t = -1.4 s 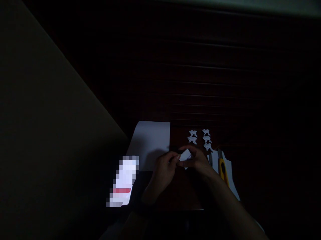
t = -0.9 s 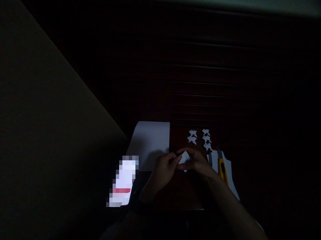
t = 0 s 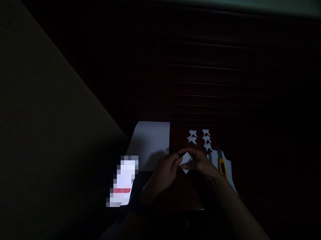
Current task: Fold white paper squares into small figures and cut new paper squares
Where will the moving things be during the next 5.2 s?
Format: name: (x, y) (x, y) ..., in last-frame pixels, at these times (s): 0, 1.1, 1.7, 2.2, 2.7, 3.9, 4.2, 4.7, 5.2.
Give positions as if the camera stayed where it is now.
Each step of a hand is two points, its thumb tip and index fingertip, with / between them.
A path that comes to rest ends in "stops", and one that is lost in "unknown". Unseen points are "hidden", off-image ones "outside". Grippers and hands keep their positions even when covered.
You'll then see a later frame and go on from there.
small folded white paper: (186, 162) (186, 162) (185, 159) (184, 156) (188, 157) (186, 153) (185, 153) (183, 149) (185, 148)
left hand: (180, 159)/(183, 165) (181, 159)/(181, 166) (184, 158)/(185, 163) (183, 155)/(182, 162) (186, 153)/(184, 165) (182, 151)/(184, 152) (181, 151)/(183, 153) (178, 146)/(178, 143) (182, 149)/(181, 144)
right hand: (183, 167)/(180, 153) (184, 163)/(183, 152) (186, 156)/(184, 148) (189, 150)/(188, 160) (192, 150)/(192, 162) (191, 151)/(186, 150) (190, 151)/(185, 148) (189, 149)/(186, 143) (190, 150)/(188, 145)

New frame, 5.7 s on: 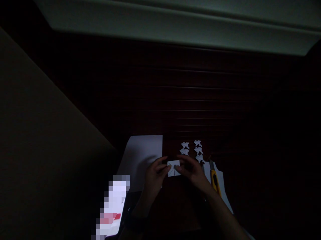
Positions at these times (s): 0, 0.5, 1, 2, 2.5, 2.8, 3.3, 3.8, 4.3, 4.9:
left hand: (171, 166)/(168, 158) (174, 170)/(173, 166) (173, 169)/(173, 168) (173, 170)/(174, 163) (173, 169)/(173, 162) (175, 171)/(172, 163) (174, 172)/(173, 164) (174, 172)/(174, 165) (173, 173)/(173, 166) (175, 175)/(175, 168)
right hand: (179, 167)/(177, 158) (179, 168)/(179, 161) (179, 168)/(179, 163) (181, 168)/(179, 166) (179, 170)/(179, 167) (178, 171)/(177, 169) (178, 174)/(177, 168) (178, 173)/(176, 169) (178, 174)/(176, 171) (179, 177)/(179, 176)

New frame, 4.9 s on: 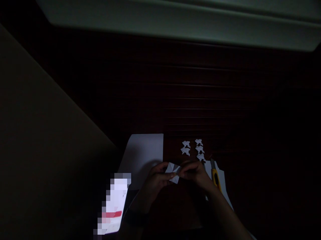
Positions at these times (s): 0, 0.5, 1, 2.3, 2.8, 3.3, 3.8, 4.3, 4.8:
left hand: (176, 174)/(176, 167) (176, 177)/(177, 167) (176, 175)/(176, 167) (175, 176)/(175, 170) (176, 176)/(177, 170) (176, 171)/(176, 168) (171, 167)/(172, 165) stops
right hand: (180, 176)/(180, 175) (181, 178)/(180, 177) (182, 176)/(180, 175) (182, 179)/(179, 176) (183, 177)/(180, 177) (183, 175)/(179, 174) (178, 166)/(177, 172) stops

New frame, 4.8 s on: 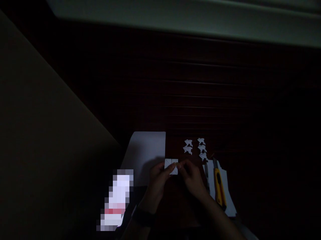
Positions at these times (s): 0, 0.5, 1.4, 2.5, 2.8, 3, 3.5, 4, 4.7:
small folded white paper: (172, 167) (172, 167) (178, 165) (175, 168) (175, 169) (176, 168) (178, 167) (179, 165) (180, 165)
right hand: (180, 165)/(179, 169) (180, 164)/(179, 169) (182, 161)/(181, 167) (176, 172)/(180, 174) (176, 176)/(179, 175) (176, 174)/(181, 175) (178, 174)/(179, 172) (178, 170)/(178, 167) (180, 167)/(179, 166)

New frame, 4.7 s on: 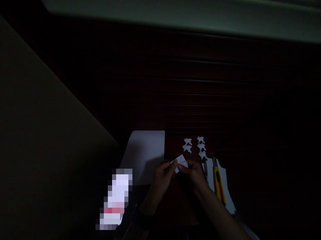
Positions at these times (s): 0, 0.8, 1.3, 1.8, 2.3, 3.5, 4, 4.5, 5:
small folded white paper: (180, 163) (174, 162) (174, 163) (173, 164) (173, 165) (173, 169) (174, 171) (176, 173) (177, 171)
left hand: (177, 163)/(177, 172) (174, 161)/(175, 160) (178, 167)/(178, 163) (178, 167)/(178, 164) (177, 167)/(174, 157) (177, 167)/(176, 163) (178, 169)/(177, 163) (181, 170)/(176, 162) (182, 171)/(179, 163)

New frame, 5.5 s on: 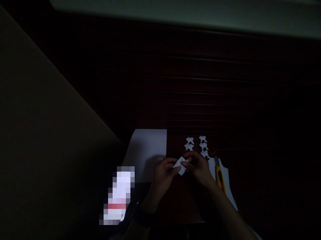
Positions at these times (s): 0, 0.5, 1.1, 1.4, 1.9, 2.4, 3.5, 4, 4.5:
small folded white paper: (181, 165) (180, 164) (175, 168) (174, 174) (176, 169) (177, 176) (172, 173) stops
left hand: (181, 167)/(178, 161) (186, 172)/(180, 159) (183, 175)/(178, 160) (180, 185)/(178, 167) (178, 178)/(175, 165) (174, 182)/(175, 166) (175, 167)/(173, 160) (175, 167)/(174, 163) (176, 169)/(174, 164)
right hand: (184, 162)/(185, 157) (184, 163)/(187, 158) (180, 168)/(180, 159) (177, 181)/(175, 168) (176, 173)/(178, 164) (182, 173)/(178, 167) (177, 172)/(176, 172) (178, 168)/(176, 169) (179, 167)/(177, 168)

